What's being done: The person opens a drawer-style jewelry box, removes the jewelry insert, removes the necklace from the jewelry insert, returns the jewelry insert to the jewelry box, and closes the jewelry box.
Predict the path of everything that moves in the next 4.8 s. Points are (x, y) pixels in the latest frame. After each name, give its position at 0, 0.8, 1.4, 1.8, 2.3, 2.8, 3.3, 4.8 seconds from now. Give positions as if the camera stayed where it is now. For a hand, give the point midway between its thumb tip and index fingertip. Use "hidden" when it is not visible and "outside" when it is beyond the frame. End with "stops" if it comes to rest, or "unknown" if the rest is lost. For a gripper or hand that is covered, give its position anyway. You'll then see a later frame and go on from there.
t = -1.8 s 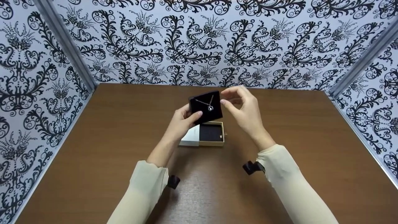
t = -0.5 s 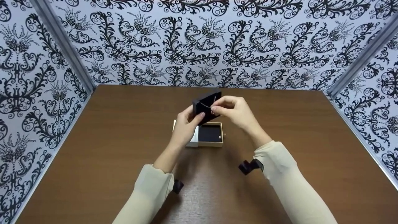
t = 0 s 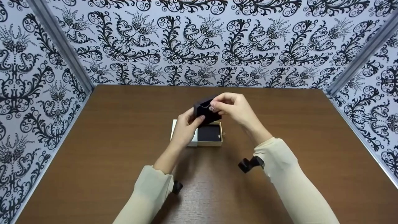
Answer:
black velvet jewelry insert: (207, 111) (210, 119) (213, 123) (215, 125) (215, 126) (215, 128) (212, 128) (207, 126)
silver pendant necklace: (211, 108) (211, 106) (211, 106) (213, 104) (215, 104) (224, 103) (233, 99) (249, 113)
left hand: (206, 114) (209, 120) (211, 123) (211, 126) (212, 128) (210, 130) (208, 131) (203, 128)
right hand: (212, 105) (211, 102) (212, 100) (215, 98) (217, 97) (223, 93) (236, 86) (258, 99)

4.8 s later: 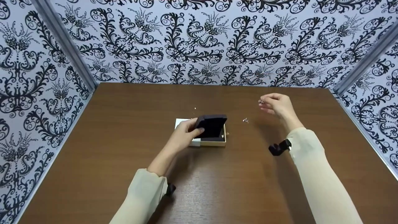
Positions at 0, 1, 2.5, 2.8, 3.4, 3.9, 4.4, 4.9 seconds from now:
black velvet jewelry insert: (211, 126) (210, 126) (210, 127) (211, 128) (214, 126) (215, 125) (219, 122) (219, 124)
silver pendant necklace: (254, 113) (255, 123) (258, 127) stops
left hand: (206, 128) (206, 129) (206, 130) (206, 130) (210, 127) (211, 127) (202, 126) (196, 133)
right hand: (263, 99) (266, 114) (270, 134) (270, 135) (252, 121) (225, 124) (229, 121) (228, 124)

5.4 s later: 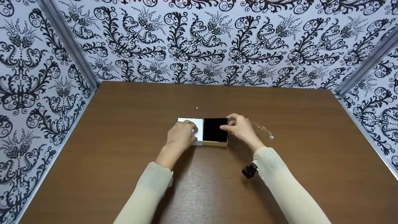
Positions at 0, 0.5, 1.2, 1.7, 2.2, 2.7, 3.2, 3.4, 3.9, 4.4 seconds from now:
right hand: (224, 127) (223, 127) (223, 126) (208, 139) (206, 141) (209, 136) (219, 131) (215, 131) (210, 130) (212, 132)

